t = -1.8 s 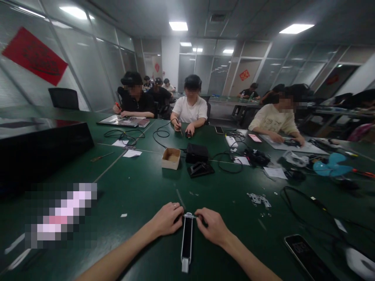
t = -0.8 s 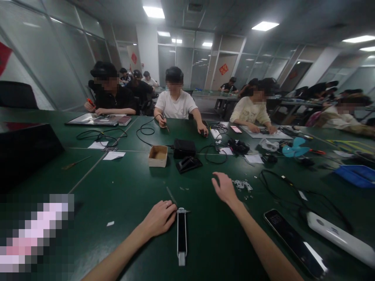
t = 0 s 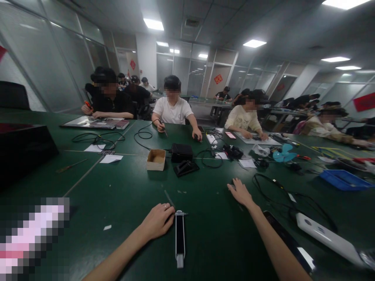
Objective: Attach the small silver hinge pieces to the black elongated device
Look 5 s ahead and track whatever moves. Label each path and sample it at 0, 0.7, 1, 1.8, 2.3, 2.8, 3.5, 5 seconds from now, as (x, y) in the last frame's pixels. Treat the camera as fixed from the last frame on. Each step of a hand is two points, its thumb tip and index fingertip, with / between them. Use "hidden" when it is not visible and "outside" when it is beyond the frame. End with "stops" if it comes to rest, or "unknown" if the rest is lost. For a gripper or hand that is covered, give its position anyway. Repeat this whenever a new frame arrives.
square silver hinge plate: (220, 199) (209, 209) (204, 213) stops
right hand: (229, 184)/(233, 179) (205, 209)/(208, 198) (210, 202)/(212, 190) (217, 203)/(217, 194) (219, 210)/(215, 208) (222, 206)/(222, 208) (221, 204)/(224, 207) (189, 215)/(184, 212)

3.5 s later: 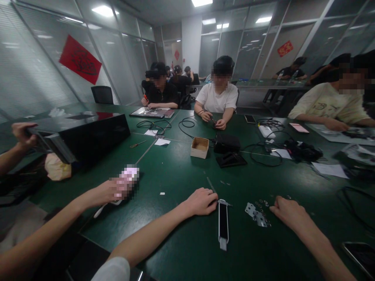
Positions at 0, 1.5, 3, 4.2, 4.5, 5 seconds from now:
right hand: (272, 205)/(276, 210) (233, 204)/(227, 200) (234, 204)/(228, 201) (230, 203)/(226, 200) stops

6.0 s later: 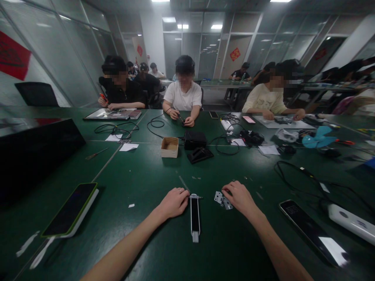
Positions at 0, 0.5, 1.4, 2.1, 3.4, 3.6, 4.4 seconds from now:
right hand: (222, 190)/(223, 191) (227, 190)/(223, 189) (223, 186)/(226, 189) (205, 196)/(202, 196) (202, 199)/(199, 197) (202, 199)/(199, 196) (210, 196)/(205, 189)

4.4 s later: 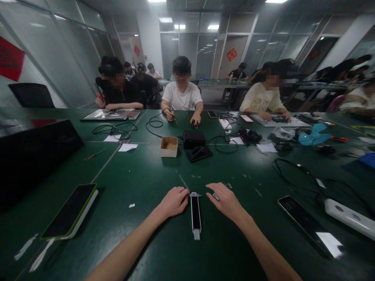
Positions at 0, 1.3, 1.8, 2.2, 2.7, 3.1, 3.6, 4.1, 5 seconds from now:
right hand: (210, 194)/(205, 187) (233, 183)/(232, 183) (235, 184)/(233, 185) (248, 178)/(247, 177) (247, 180)/(246, 180) (244, 186)/(244, 185) (245, 195)/(244, 196) (245, 194)/(244, 194) (246, 198)/(242, 195)

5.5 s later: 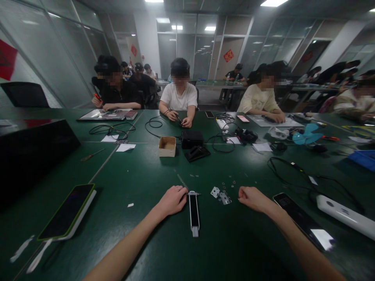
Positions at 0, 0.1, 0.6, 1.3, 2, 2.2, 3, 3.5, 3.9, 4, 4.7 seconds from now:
oblong silver hinge plate: (224, 198) (224, 198) (224, 198) hidden hidden hidden hidden (224, 194) (235, 188) (236, 189) (238, 192)
right hand: (241, 199)/(240, 199) (243, 198)/(241, 200) (241, 199)/(240, 201) (212, 198)/(212, 198) (201, 197)/(199, 194) (201, 197)/(198, 194) (211, 189)/(209, 184) (220, 198)/(219, 196) (234, 189)/(234, 187) (237, 191)/(236, 189) (233, 202)/(234, 205)

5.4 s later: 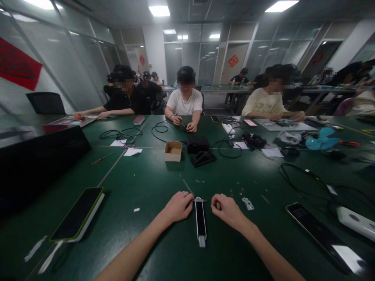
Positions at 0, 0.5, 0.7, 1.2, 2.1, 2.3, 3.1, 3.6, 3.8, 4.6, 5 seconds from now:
right hand: (214, 206)/(213, 207) (209, 202)/(204, 203) (210, 202)/(204, 202) (210, 202)/(204, 200) (209, 203)/(204, 201) (208, 203)/(203, 201) (207, 203)/(204, 200) (207, 203)/(204, 201) (210, 201)/(207, 196) (234, 200)/(235, 200) (232, 198)/(232, 200)

